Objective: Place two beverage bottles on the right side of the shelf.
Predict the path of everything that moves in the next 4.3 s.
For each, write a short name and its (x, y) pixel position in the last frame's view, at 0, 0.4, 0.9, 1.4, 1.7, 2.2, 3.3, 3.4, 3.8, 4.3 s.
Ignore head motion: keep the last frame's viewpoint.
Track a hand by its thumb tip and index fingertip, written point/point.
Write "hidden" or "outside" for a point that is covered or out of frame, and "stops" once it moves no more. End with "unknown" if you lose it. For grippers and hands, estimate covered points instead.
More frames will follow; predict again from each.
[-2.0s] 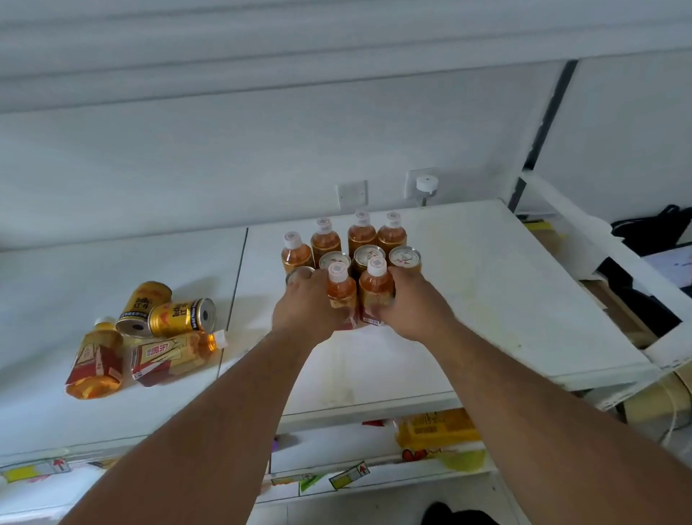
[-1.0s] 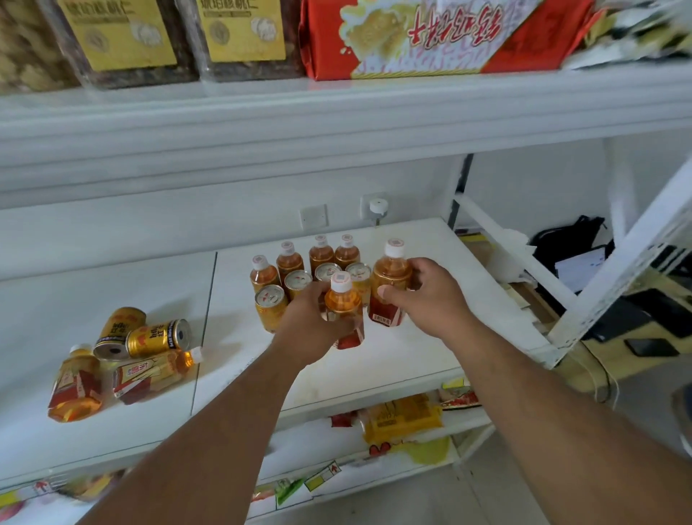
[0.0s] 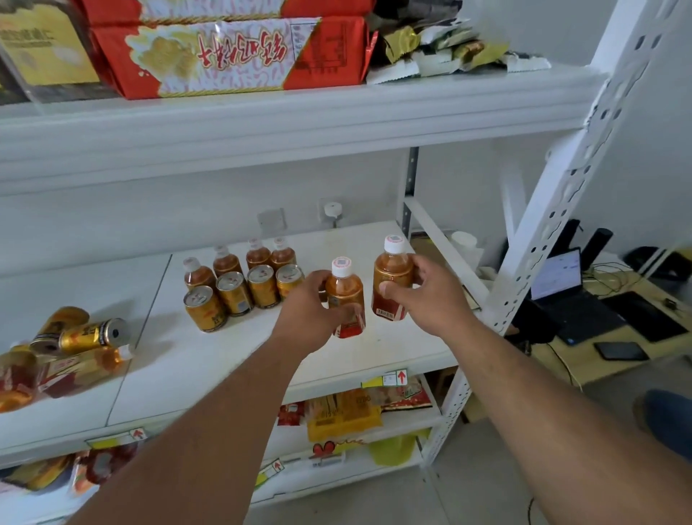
amber tea bottle with white cap: (346, 300) (353, 280) (363, 251) (367, 238) (368, 235) (371, 232) (372, 238) stops
amber tea bottle with white cap: (393, 279) (396, 260) (402, 244) (398, 235) stops
left hand: (355, 305)/(336, 274) (358, 282)/(343, 255) (372, 255)/(355, 235) (376, 242)/(362, 224) (377, 239)/(366, 222) (378, 237)/(371, 220) (369, 256)/(349, 229) (366, 268)/(344, 239) (334, 323)/(306, 289) (251, 367)/(227, 325)
right hand: (382, 282)/(395, 258) (386, 262)/(402, 236) (392, 246)/(403, 229) (389, 234)/(397, 225) (392, 234)/(395, 226) (387, 235)/(395, 228) (389, 260)/(399, 243) (380, 266)/(388, 248) (357, 303)/(370, 271) (294, 347)/(313, 302)

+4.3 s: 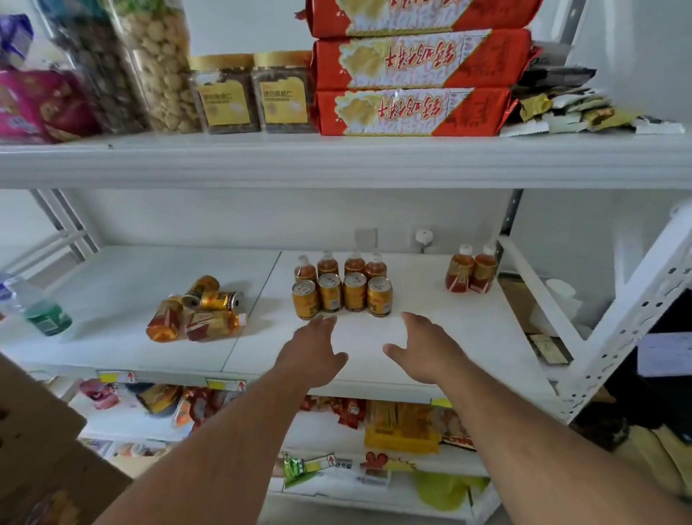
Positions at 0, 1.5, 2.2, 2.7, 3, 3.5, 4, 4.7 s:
amber tea bottle with white cap: (355, 266) (355, 266) (356, 265) (358, 241) (366, 244) (398, 298) (414, 340) (489, 331)
amber tea bottle with white cap: (376, 267) (376, 267) (374, 268) (388, 245) (402, 241) (450, 292) (472, 334) (544, 329)
left hand: (346, 351)/(331, 313) (351, 268)/(349, 242) (348, 273)/(362, 255) (358, 246)/(356, 230) (370, 251)/(371, 231) (406, 300)/(402, 273) (424, 346)/(424, 319) (501, 338)/(491, 303)
right hand: (384, 343)/(405, 311) (371, 279)/(389, 265) (368, 278)/(374, 271) (379, 245)/(393, 235) (391, 237)/(402, 233) (436, 288)/(452, 275) (455, 329)/(472, 308) (526, 325)/(543, 307)

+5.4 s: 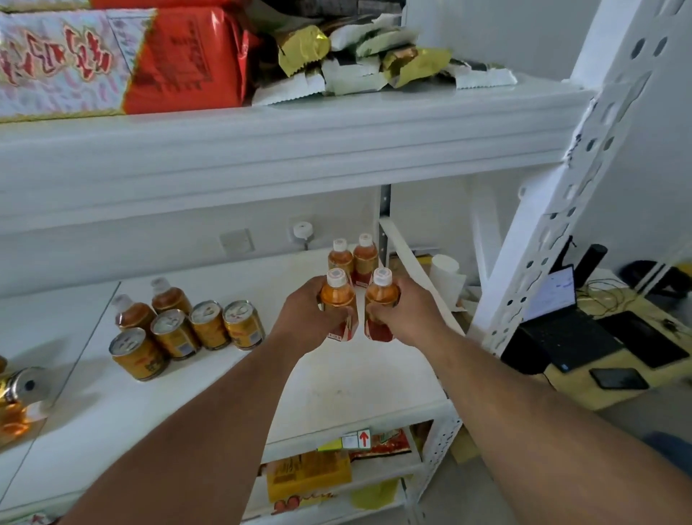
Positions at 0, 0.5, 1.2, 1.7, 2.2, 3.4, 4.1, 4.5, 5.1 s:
amber tea bottle with white cap: (338, 305) (340, 293) (346, 286) stops
amber tea bottle with white cap: (381, 305) (374, 291) (374, 285) stops
left hand: (348, 309)/(338, 279) (349, 296)/(342, 277) (351, 299)/(343, 287) (337, 297)/(328, 284) (334, 307)/(318, 285) (125, 483)/(108, 428) (36, 455)/(29, 407) (62, 379)/(50, 342) (118, 329)/(111, 291)
right hand: (366, 301)/(375, 285) (362, 283)/(373, 284) (367, 295)/(375, 286) (365, 297)/(372, 282) (363, 310)/(380, 288) (177, 478)/(207, 405) (61, 454)/(111, 402) (93, 376)/(130, 343) (134, 310)/(171, 290)

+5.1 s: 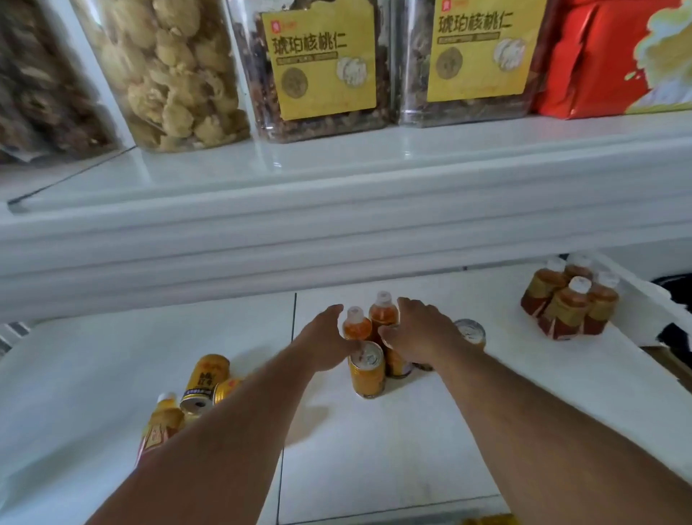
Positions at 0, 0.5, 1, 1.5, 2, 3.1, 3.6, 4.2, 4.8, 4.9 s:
amber tea bottle with white cap: (357, 327) (358, 325) (355, 317) (372, 305) (447, 376) outside outside (648, 368) (607, 339) (604, 338)
amber tea bottle with white cap: (384, 314) (381, 314) (385, 301) (420, 284) (519, 346) outside outside outside (648, 334) (643, 333)
left hand: (361, 342)/(337, 303) (369, 339)/(363, 329) (367, 319)/(356, 315) (385, 311)/(371, 293) (470, 380)/(442, 350) outside outside (680, 367)/(646, 338) (633, 339)/(611, 313) (629, 340)/(605, 312)
right hand: (380, 324)/(400, 304) (379, 321)/(387, 319) (376, 304)/(385, 301) (407, 282)/(413, 278) (507, 344)/(515, 327) outside outside outside (633, 327)/(639, 303) (630, 325)/(636, 302)

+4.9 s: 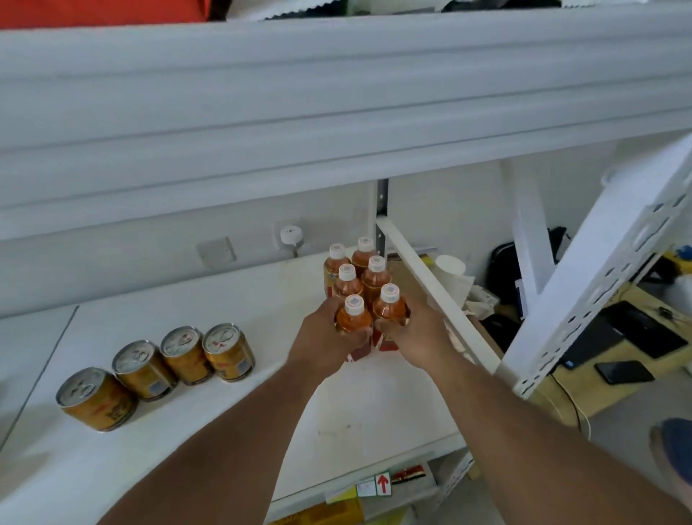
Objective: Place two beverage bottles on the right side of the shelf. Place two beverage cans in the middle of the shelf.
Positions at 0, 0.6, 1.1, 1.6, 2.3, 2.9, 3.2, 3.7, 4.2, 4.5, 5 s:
gold drink can: (187, 355) (187, 355) (187, 355) (187, 355) (187, 355) (187, 355) (187, 355) (187, 355) (187, 355) (191, 353) (185, 334)
gold drink can: (229, 352) (229, 352) (229, 352) (229, 352) (229, 352) (229, 352) (229, 352) (229, 352) (229, 352) (229, 349) (234, 333)
left hand: (369, 328)/(355, 300) (360, 331)/(339, 309) (351, 338)/(319, 307) (296, 392)/(270, 344) outside/(134, 480) outside outside/(17, 483) (123, 447)/(107, 387) (173, 379)/(161, 318) (186, 372)/(178, 332) (182, 356)/(183, 321)
right hand: (373, 312)/(389, 286) (383, 323)/(388, 311) (385, 338)/(392, 320) (320, 394)/(336, 338) outside/(247, 443) outside/(133, 506) outside/(135, 478) (152, 445)/(207, 384) (192, 382)/(244, 335) (197, 377)/(242, 339) (203, 353)/(236, 325)

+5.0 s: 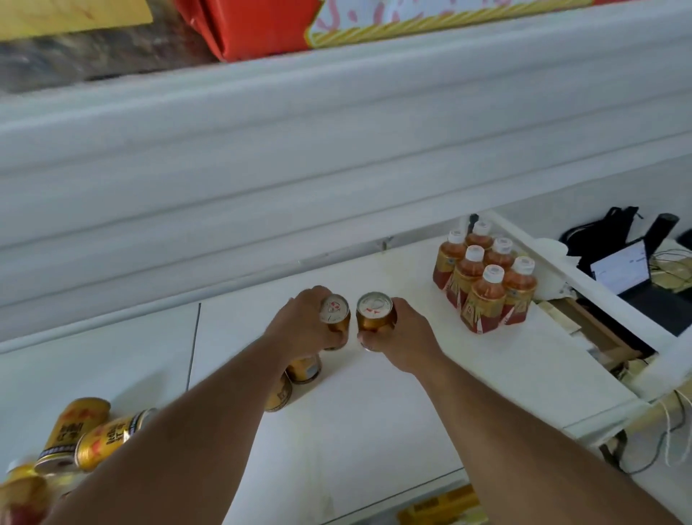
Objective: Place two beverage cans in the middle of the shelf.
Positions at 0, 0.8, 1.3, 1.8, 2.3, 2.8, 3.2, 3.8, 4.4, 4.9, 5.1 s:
gold drink can: (334, 320) (378, 333) (418, 367) (415, 336) (396, 300) (384, 296) (381, 292) (376, 295) (382, 297) stops
gold drink can: (375, 318) (433, 300) (475, 318) (461, 298) (433, 279) (418, 280) (412, 283) (407, 285) (415, 288) stops
left hand: (343, 339)/(334, 307) (400, 349)/(368, 305) (445, 384)/(400, 333) (442, 350)/(403, 305) (419, 310)/(380, 278) (398, 309)/(374, 281) (396, 307)/(373, 281) (393, 309)/(362, 280) (383, 349)/(366, 308) (331, 434)/(302, 409) (335, 477)/(292, 426)
right hand: (359, 337)/(378, 310) (417, 315)/(432, 281) (466, 337)/(476, 291) (447, 311)/(464, 273) (423, 292)/(438, 268) (407, 290)/(423, 272) (403, 295)/(417, 271) (399, 300)/(413, 270) (397, 347)/(406, 309) (369, 413)/(377, 351) (370, 455)/(372, 381)

